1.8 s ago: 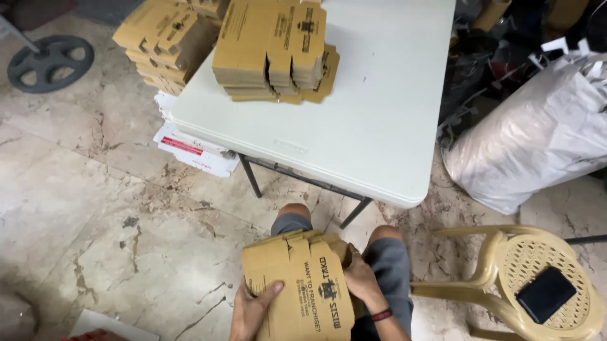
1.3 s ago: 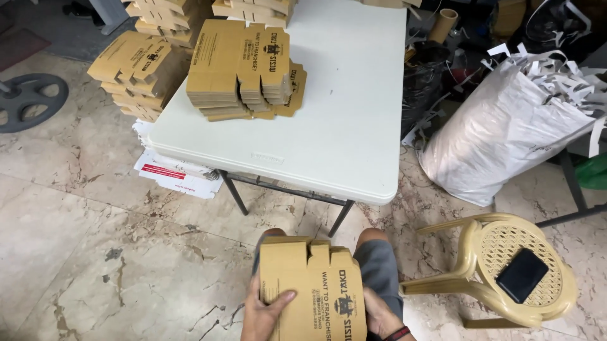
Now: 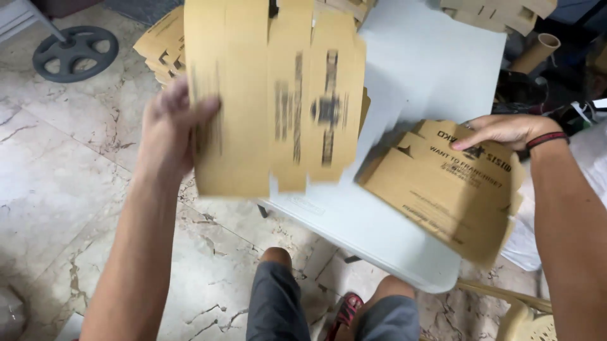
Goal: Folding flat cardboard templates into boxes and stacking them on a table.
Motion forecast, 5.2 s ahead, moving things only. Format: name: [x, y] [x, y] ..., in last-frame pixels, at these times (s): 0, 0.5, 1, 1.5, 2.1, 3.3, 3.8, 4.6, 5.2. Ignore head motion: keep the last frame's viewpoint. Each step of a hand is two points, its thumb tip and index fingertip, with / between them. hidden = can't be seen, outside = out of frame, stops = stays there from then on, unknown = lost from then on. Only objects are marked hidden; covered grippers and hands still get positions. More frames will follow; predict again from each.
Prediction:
bundle of brown printed cardboard templates: [446, 188] [449, 170] stops
thin bundle of brown cardboard templates: [273, 95] [297, 74] [299, 77] [304, 66] [288, 241] outside outside outside outside
left hand: [220, 102]/[220, 75] [266, 55]/[248, 39] [284, 66]/[263, 57] [281, 64]/[264, 59] [266, 243]/[259, 268] outside/[232, 335] outside/[232, 340] outside/[234, 338] outside
right hand: [456, 151]/[443, 145] [404, 86]/[412, 91] [336, 80]/[355, 85] [329, 46]/[328, 60] [320, 270]/[337, 293] outside outside outside outside

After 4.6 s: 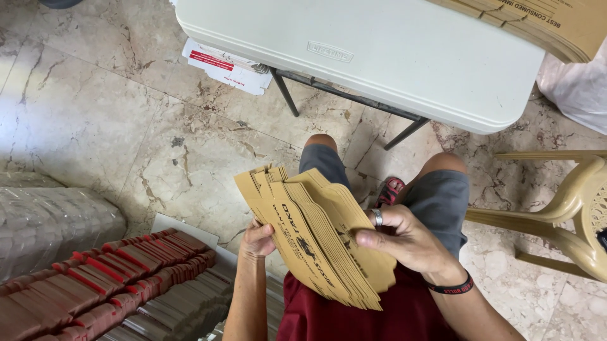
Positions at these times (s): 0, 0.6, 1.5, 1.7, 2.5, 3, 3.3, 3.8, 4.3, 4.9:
bundle of brown printed cardboard templates: [536, 21] [536, 21] hidden hidden outside outside outside outside outside outside
thin bundle of brown cardboard templates: [313, 239] [306, 232] outside outside hidden hidden hidden hidden hidden hidden
left hand: [278, 230]/[279, 206] [289, 224]/[299, 213] outside outside outside outside outside outside outside outside
right hand: [355, 237]/[351, 244] [342, 249]/[329, 225] outside outside outside [572, 18]/outside [605, 8]/outside outside outside outside

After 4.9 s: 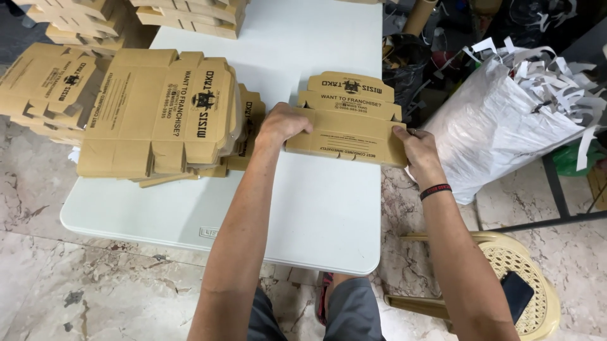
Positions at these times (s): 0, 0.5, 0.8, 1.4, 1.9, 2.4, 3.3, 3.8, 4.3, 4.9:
bundle of brown printed cardboard templates: [347, 118] [349, 117] [315, 131] stops
thick bundle of brown cardboard templates: [158, 114] [158, 114] [158, 114] [174, 112] [179, 110] [183, 107] [176, 108] [290, 212] [289, 198] [291, 199]
left hand: [311, 135]/[295, 119] [313, 123]/[303, 114] [192, 106]/[154, 68] [145, 119]/[122, 123] [149, 118]/[125, 106] [151, 116]/[126, 108] [59, 107]/[26, 96] unknown
right hand: [392, 126]/[401, 129] [388, 120]/[399, 132] [358, 117]/[352, 124] [206, 102]/[230, 94] [208, 99]/[232, 93] [210, 100]/[229, 94] [184, 59]/[188, 54] [281, 219]/[322, 201] [289, 219]/[319, 202] [324, 216]/[323, 162]

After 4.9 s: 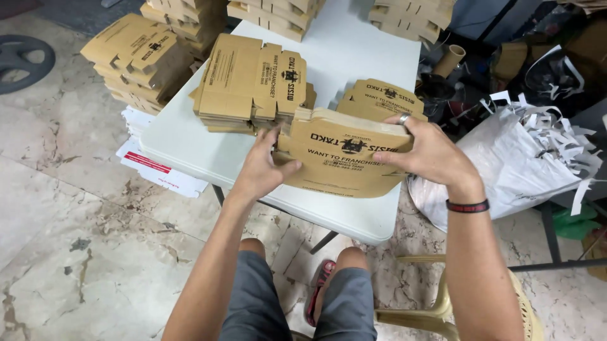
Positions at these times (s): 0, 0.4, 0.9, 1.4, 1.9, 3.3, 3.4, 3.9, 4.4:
thick bundle of brown cardboard templates: [343, 153] [349, 156] [352, 159] [308, 223] [263, 335] outside outside outside outside
left hand: [299, 168]/[284, 122] [302, 174]/[285, 130] [299, 176]/[288, 134] [259, 244]/[277, 223] [253, 315]/[255, 311] [233, 281]/[221, 296] [227, 283]/[213, 316] [226, 285]/[214, 318] [219, 279]/[211, 306]
right hand: [373, 162]/[378, 125] [382, 155]/[416, 119] [334, 154]/[358, 133] [348, 219]/[371, 230] [291, 299]/[331, 259] [228, 332]/[254, 302] [227, 338]/[254, 306] [225, 338]/[252, 312] [225, 335]/[249, 306]

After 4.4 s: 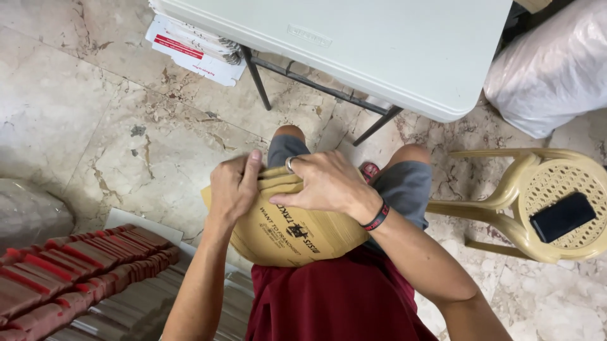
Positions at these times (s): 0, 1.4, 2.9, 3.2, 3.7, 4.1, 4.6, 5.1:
thick bundle of brown cardboard templates: [289, 220] [300, 222] [303, 217] stops
left hand: [261, 150]/[256, 177] [217, 179]/[229, 209] [219, 180]/[228, 210] stops
right hand: [271, 201]/[294, 179] [348, 223]/[337, 218] [341, 206]/[327, 196] [342, 225]/[324, 200] [340, 207]/[322, 180] [337, 228]/[322, 202] [337, 226]/[322, 201] [334, 226]/[315, 196]

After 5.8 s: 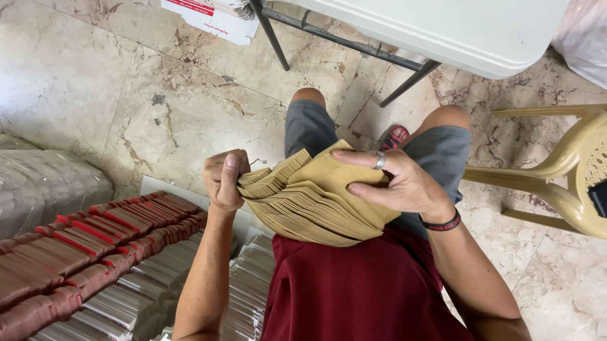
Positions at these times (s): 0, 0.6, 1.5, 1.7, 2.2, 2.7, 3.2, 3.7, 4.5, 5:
right hand: [354, 192]/[338, 164] [347, 223]/[330, 179] [343, 221]/[331, 180] [341, 217]/[331, 180] [348, 180]/[324, 173] [338, 208]/[326, 172] [333, 225]/[317, 179] [330, 200]/[323, 168] [325, 225]/[312, 181] [330, 219]/[316, 181]

